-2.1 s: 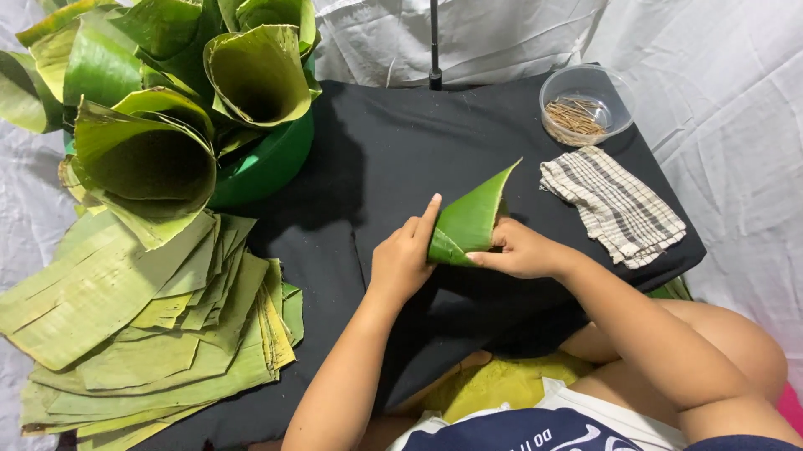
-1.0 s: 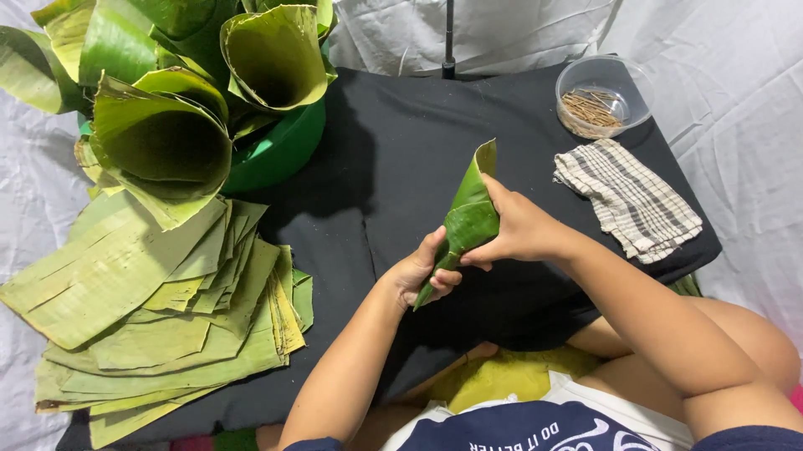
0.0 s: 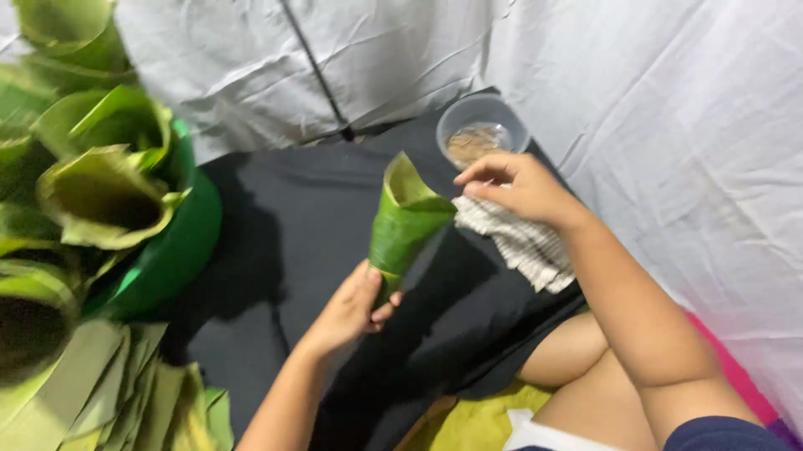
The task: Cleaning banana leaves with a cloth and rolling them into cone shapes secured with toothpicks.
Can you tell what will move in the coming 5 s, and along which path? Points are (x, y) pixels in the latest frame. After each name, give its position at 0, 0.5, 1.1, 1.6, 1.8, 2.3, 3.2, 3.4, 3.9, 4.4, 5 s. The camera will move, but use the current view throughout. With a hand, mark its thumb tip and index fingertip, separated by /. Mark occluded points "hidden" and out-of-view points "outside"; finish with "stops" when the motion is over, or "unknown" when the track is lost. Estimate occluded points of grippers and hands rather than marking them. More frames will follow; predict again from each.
dark green banana leaf cone: (404, 225) (402, 134) (411, 127) (410, 129) (410, 127) (410, 128) (414, 126) (414, 126) (413, 127) (393, 133) (399, 131)
wooden toothpick: hidden hidden hidden hidden hidden hidden hidden hidden (465, 126) (426, 153) (422, 155)
left hand: (369, 267)/(396, 255) (399, 163)/(425, 161) (408, 154)/(434, 157) (407, 155)/(433, 157) (408, 154)/(433, 156) (408, 154)/(433, 154) (413, 152)/(437, 153) (413, 153)/(435, 155) (405, 160)/(435, 159) (393, 167)/(418, 159) (403, 164)/(422, 160)
right hand: (470, 194)/(463, 181) (481, 170)/(483, 148) (485, 125)/(484, 124) (477, 137)/(487, 141) (477, 142)/(489, 143) (488, 129)/(490, 138) (474, 145)/(478, 144) (474, 143)/(481, 142) (467, 132)/(458, 115) (434, 147)/(431, 147) (428, 147)/(429, 154)

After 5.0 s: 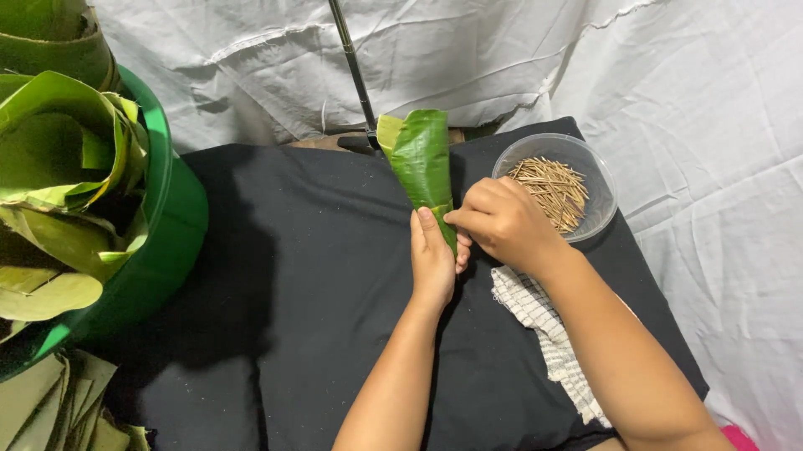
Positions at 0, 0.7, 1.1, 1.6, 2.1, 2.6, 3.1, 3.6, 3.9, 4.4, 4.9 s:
dark green banana leaf cone: (422, 165) (431, 151) (427, 148) (453, 155) (473, 198) (353, 364) (349, 375) outside outside outside outside
left hand: (417, 210)/(442, 205) (443, 214)/(456, 191) (454, 219)/(458, 194) (457, 212)/(465, 209) (380, 223)/(382, 224) (335, 275)/(346, 256) (350, 353)/(302, 299) outside outside outside outside
right hand: (454, 210)/(453, 216) (469, 205)/(461, 207) (465, 208)/(466, 190) (500, 172)/(538, 110) (489, 234)/(500, 213) (384, 404)/(359, 401) (428, 335)/(405, 298) (258, 329)/(199, 249) (129, 210)/(131, 173) (157, 419)/(146, 405) outside/(128, 445)

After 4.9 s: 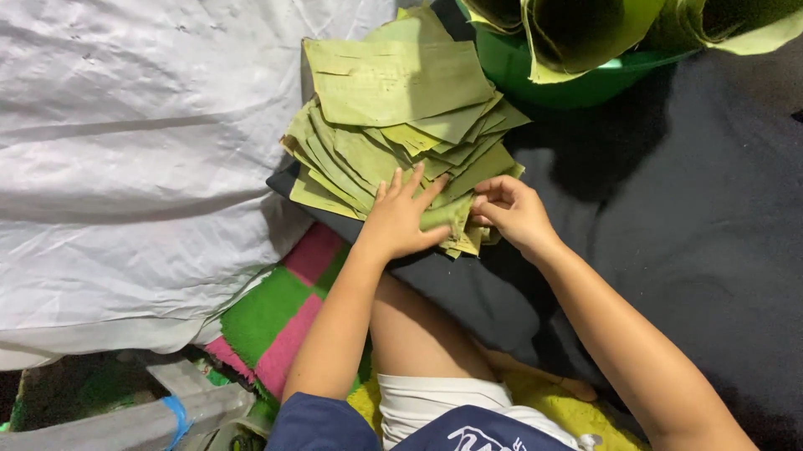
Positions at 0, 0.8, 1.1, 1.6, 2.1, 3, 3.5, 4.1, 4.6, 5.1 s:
yellow-green banana leaf: (472, 238) (472, 238) (475, 230) (515, 204) (697, 263) (701, 276) (722, 282) (721, 283) (699, 274) (696, 269)
checkered cloth: outside outside outside outside outside outside (769, 265) (688, 251) outside outside
left hand: (453, 233)/(444, 181) (403, 169)/(411, 155) (444, 194)/(445, 192) (469, 210)/(469, 206) (593, 266)/(611, 245) (598, 263)/(612, 222) (602, 264)/(608, 220) (592, 266)/(593, 226) (589, 262)/(597, 218) (580, 266)/(596, 254)
right hand: (476, 204)/(477, 188) (472, 191)/(475, 175) (472, 186)/(469, 198) (564, 213)/(552, 209) outside (780, 276)/(784, 274) (681, 257)/(717, 227) (603, 236)/(626, 207) outside outside

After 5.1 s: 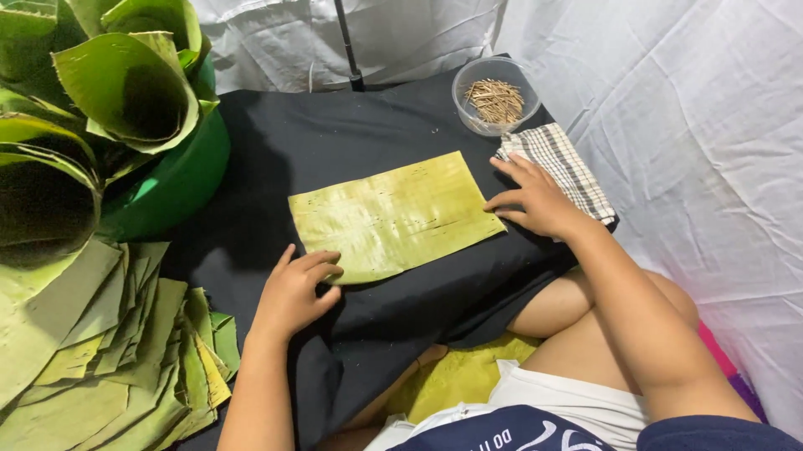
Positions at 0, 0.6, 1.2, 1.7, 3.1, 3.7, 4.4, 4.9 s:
yellow-green banana leaf: (395, 218) (407, 209) (416, 212) (422, 207) (414, 212) (408, 214) (410, 214) (408, 248)
checkered cloth: (561, 173) (561, 173) (561, 172) (340, 234) (539, 181) stops
left hand: (337, 292)/(338, 273) (296, 235)/(261, 200) (338, 278)/(329, 252) (342, 283)/(331, 261) (376, 285)/(360, 255) (354, 289)/(358, 258) (324, 253)/(332, 240) (348, 268)/(338, 237)
right hand: (500, 213)/(488, 207) (500, 153)/(497, 143) (541, 175)/(540, 155) (332, 244)/(327, 219) (500, 234)/(468, 217) (499, 216)/(468, 205) (471, 87)/(457, 79) (434, 165)/(446, 157)

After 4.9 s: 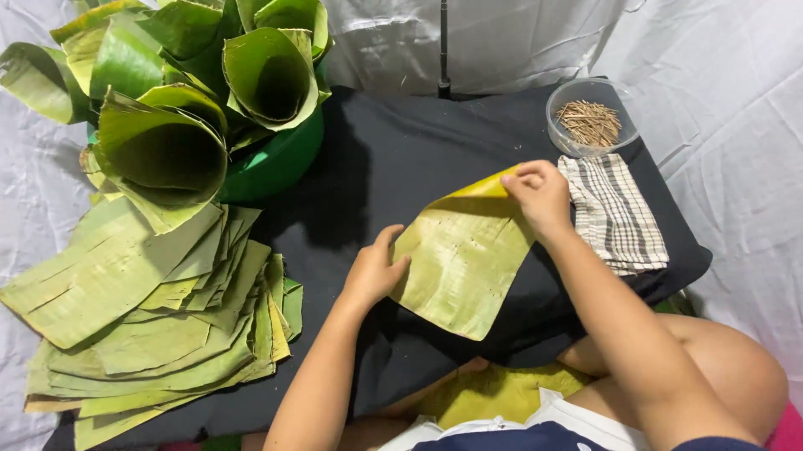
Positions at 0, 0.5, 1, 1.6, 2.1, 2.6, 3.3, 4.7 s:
yellow-green banana leaf: (464, 253) (479, 236) (474, 250) (481, 235) (487, 234) (510, 217) (493, 107) (497, 96)
left hand: (405, 261)/(399, 230) (384, 233)/(396, 221) (459, 304)/(457, 235) (468, 282)/(455, 224) (436, 236)/(459, 256) (472, 235)/(488, 246) (489, 136)/(508, 137) (487, 133)/(508, 134)
right hand: (505, 177)/(518, 171) (506, 256)/(501, 255) (497, 259)/(477, 262) (470, 273)/(477, 228) (480, 263)/(484, 212) (500, 247)/(496, 193) (569, 137)/(568, 138) (521, 132)/(524, 130)

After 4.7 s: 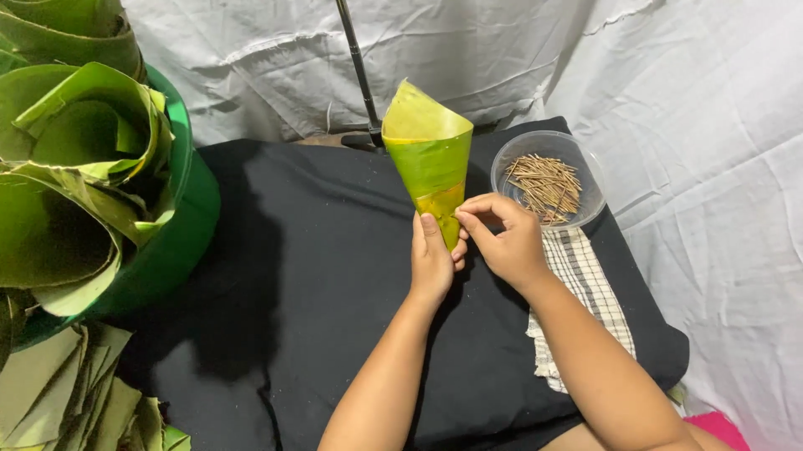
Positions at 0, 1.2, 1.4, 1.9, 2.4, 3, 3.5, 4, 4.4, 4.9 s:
yellow-green banana leaf: (429, 163) (453, 163) (455, 165) (453, 158) (447, 154) (461, 163) (487, 164) (429, 228) (434, 258) (414, 251)
left hand: (417, 212)/(446, 204) (450, 228)/(457, 192) (452, 228)/(459, 193) (448, 224)/(455, 191) (469, 236)/(455, 195) (440, 209)/(460, 204) (397, 206)/(398, 201) (397, 198)/(406, 188) (394, 211)/(376, 182) (374, 200)/(394, 177)
right hand: (457, 214)/(459, 212) (474, 207)/(471, 211) (472, 209)/(468, 210) (474, 208)/(472, 204) (469, 210)/(470, 208) (481, 203)/(506, 158) (480, 209)/(493, 200) (441, 263)/(434, 257) (444, 251)/(444, 217) (458, 264)/(440, 200)

